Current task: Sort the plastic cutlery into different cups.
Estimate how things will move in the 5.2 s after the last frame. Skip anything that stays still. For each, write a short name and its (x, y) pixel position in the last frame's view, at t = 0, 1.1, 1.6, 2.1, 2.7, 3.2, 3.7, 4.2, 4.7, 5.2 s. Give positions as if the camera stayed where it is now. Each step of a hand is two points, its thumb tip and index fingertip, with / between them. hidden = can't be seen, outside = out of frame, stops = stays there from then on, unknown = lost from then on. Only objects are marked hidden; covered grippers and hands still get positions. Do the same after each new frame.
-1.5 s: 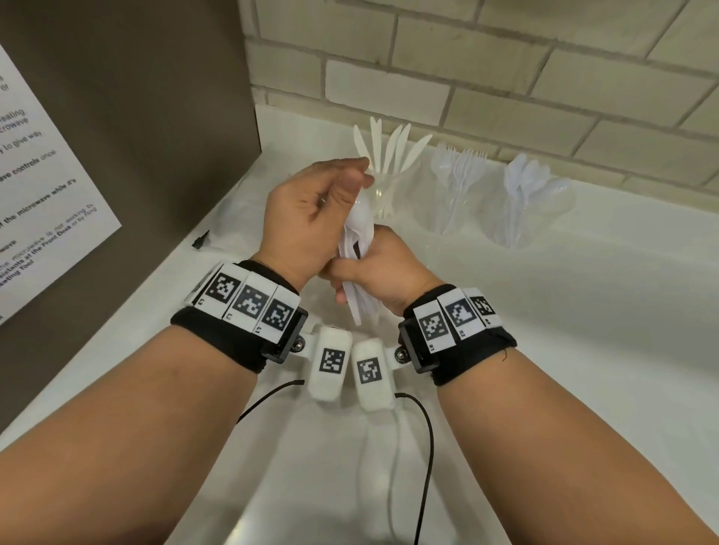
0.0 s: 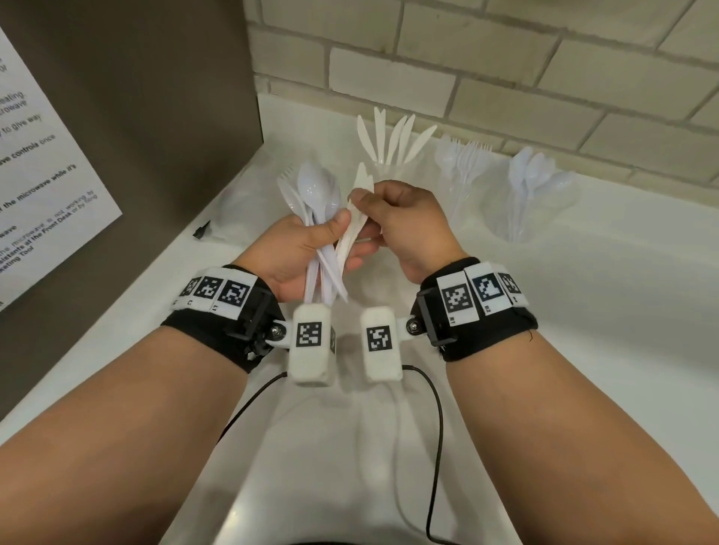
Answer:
bunch of white plastic cutlery: (319, 228) (320, 222) (332, 228) (338, 235) (332, 224) (332, 227) (334, 228) (332, 228) (324, 228) (337, 239)
white plastic knives: (355, 214) (408, 109) hidden hidden hidden hidden hidden hidden hidden hidden
bunch of white plastic forks: hidden hidden hidden hidden hidden hidden hidden (367, 210) (391, 197) (384, 182)
left hand: (351, 216)/(370, 220) (348, 225)/(357, 217) (357, 217)/(371, 219) (356, 222)/(373, 220) (355, 219)/(366, 208) (352, 218)/(365, 209) (353, 216)/(368, 209) (355, 217)/(371, 221) (341, 220)/(355, 221) (362, 244)/(372, 241)
right hand: (355, 194)/(359, 215) (409, 104)/(406, 114) (420, 105)/(408, 81) (368, 185)/(363, 171) (344, 190)/(349, 205) (344, 190)/(354, 200) (345, 194)/(352, 207) (369, 202)/(362, 222) (416, 162)/(404, 164) (349, 193)/(358, 191)

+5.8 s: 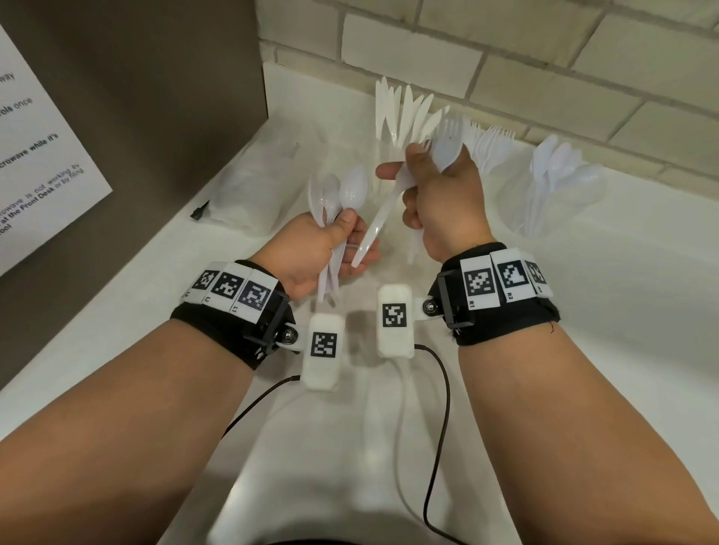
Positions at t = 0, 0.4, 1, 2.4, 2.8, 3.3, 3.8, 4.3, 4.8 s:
bunch of white plastic cutlery: (335, 227) (347, 223) (341, 222) (388, 206) (427, 209) (607, 116) (567, 154) hidden hidden
bunch of white plastic forks: (418, 176) (416, 181) (527, 92) hidden hidden hidden hidden hidden hidden
clear zip bag of cutlery: (256, 182) (256, 182) (256, 182) (256, 182) (256, 182) (273, 156) (302, 174) (369, 239) (385, 283)
left hand: (354, 209)/(367, 228) (382, 226)/(360, 234) (350, 190)/(370, 216) (392, 197)/(405, 219) (419, 229)/(416, 254) (316, 189)/(299, 159) (304, 244)/(312, 211) (363, 308)/(365, 277) (363, 323)/(349, 256)
right hand: (415, 145)/(417, 152) (368, 174)/(381, 195) (503, 96)/(502, 81) (438, 128)/(455, 127) (425, 210)/(419, 189) (668, 106)/(675, 40) (635, 139)/(643, 89) (571, 183)/(577, 155) (413, 270)/(423, 225)

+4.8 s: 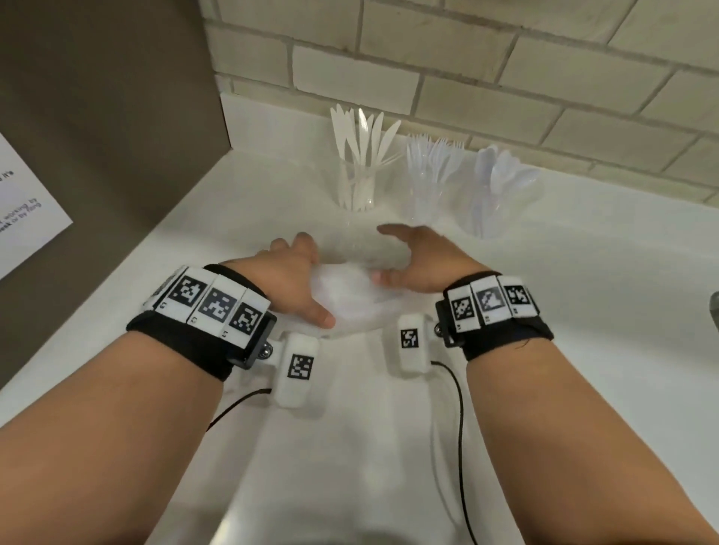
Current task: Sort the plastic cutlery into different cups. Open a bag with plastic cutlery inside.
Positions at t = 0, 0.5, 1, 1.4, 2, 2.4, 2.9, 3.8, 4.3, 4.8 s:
clear zip bag of cutlery: (352, 290) (361, 268) (357, 301) (363, 298) (337, 296) (347, 299) (354, 298) (352, 252) (345, 320) (338, 287)
left hand: (331, 328)/(314, 266) (341, 297)/(328, 230) (310, 245)/(306, 244) (281, 233)/(289, 221) (295, 216)/(288, 221) (249, 230)/(243, 226) (339, 235)/(336, 238) (309, 209)/(312, 187) (323, 264)/(341, 251) (273, 284)/(323, 227)
right hand: (375, 274)/(383, 232) (383, 291)/(400, 262) (435, 257)/(464, 219) (469, 245)/(458, 229) (343, 218)/(344, 221) (473, 236)/(457, 230) (417, 215)/(416, 213) (402, 230)/(364, 168) (350, 268)/(358, 255) (373, 291)/(358, 246)

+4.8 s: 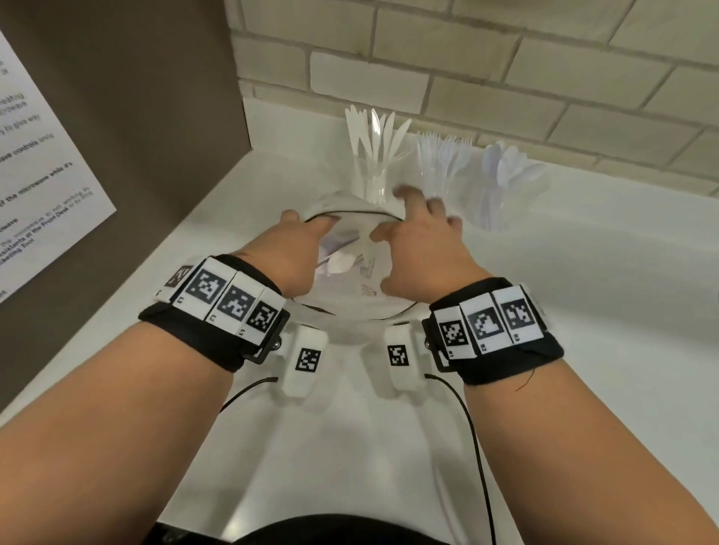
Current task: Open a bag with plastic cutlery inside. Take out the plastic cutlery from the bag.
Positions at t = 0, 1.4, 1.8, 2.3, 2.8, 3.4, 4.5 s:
clear zip bag of cutlery: (354, 264) (320, 278) (316, 281) (312, 285) (306, 284) (323, 288) (326, 277)
bunch of white plastic cutlery: hidden hidden hidden (311, 269) (311, 267) (348, 219) (348, 153)
left hand: (293, 267)/(339, 215) (308, 311)/(303, 255) (291, 306)/(292, 241) (293, 315)/(292, 257) (282, 303)/(283, 242) (286, 316)/(303, 252) (303, 179)/(355, 188)
right hand: (385, 273)/(372, 232) (333, 286)/(339, 258) (320, 297)/(333, 261) (332, 274)/(345, 273) (324, 287)/(329, 271) (322, 244)/(331, 268) (302, 181)/(316, 174)

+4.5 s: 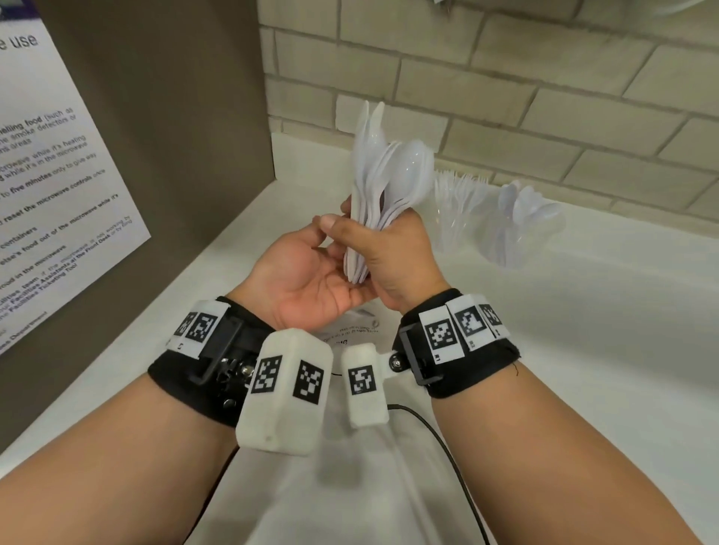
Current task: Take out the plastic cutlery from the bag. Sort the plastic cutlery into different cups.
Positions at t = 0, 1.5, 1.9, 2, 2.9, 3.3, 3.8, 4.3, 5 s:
bunch of white plastic cutlery: (374, 197) (330, 239) (331, 242) (331, 243) (338, 250) (329, 263) (326, 263) (314, 245) (324, 243)
white plastic knife: hidden (331, 252) (347, 258) (350, 256) (393, 237) (387, 229) (427, 209) (417, 126) hidden
left hand: (329, 216)/(377, 226) (379, 260)/(358, 245) (349, 212)/(356, 247) (350, 218)/(361, 246) (374, 255)/(371, 240) (349, 281)/(371, 271) (352, 253)/(368, 252) (330, 232)/(344, 226) (349, 230)/(356, 222)
right hand: (329, 221)/(343, 214) (318, 216)/(353, 192) (357, 207)/(355, 204) (362, 204)/(352, 203) (356, 196)/(353, 182) (333, 227)/(331, 173) (413, 148)/(401, 169) (414, 112)/(404, 97) (337, 179)/(357, 187)

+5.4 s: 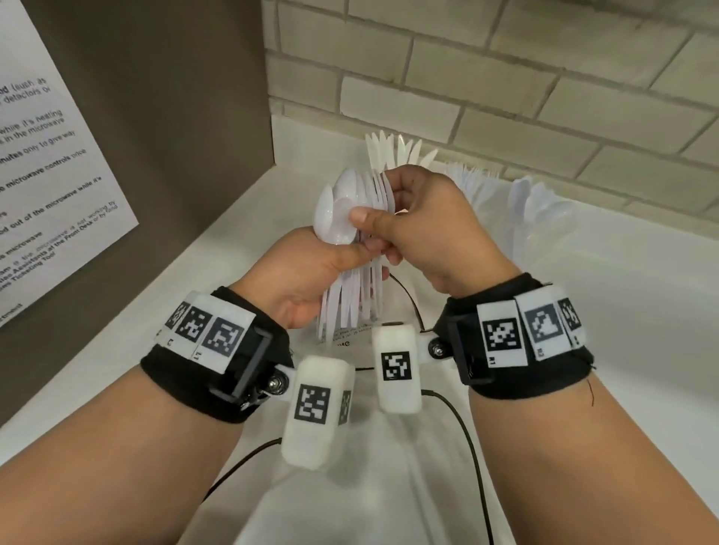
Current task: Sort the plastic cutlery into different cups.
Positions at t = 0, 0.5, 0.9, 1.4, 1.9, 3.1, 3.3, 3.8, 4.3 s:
clear zip bag of cutlery: (365, 326) (365, 326) (365, 326) (365, 326) (365, 326) (365, 326) (365, 326) (365, 326) (379, 312)
bunch of white plastic cutlery: (348, 247) (345, 254) (337, 250) (356, 261) (355, 269) (381, 211) (386, 211) (442, 247) (641, 167)
bunch of white plastic forks: (379, 236) (387, 247) (428, 242) (419, 235) (411, 243) hidden hidden hidden hidden
left hand: (385, 243)/(392, 235) (387, 247)/(395, 243) (371, 222)/(385, 248) (378, 245)/(402, 283) (412, 291)/(400, 288) (389, 208)/(399, 232) (394, 212)/(404, 236) (464, 245)/(463, 280) (378, 367)/(385, 294)
right hand: (351, 213)/(366, 194) (391, 211)/(383, 206) (419, 185)/(396, 190) (372, 213)/(368, 206) (365, 209)/(355, 214) (479, 143)/(488, 134) (467, 143)/(490, 126) (448, 188)/(448, 191) (696, 125)/(691, 122)

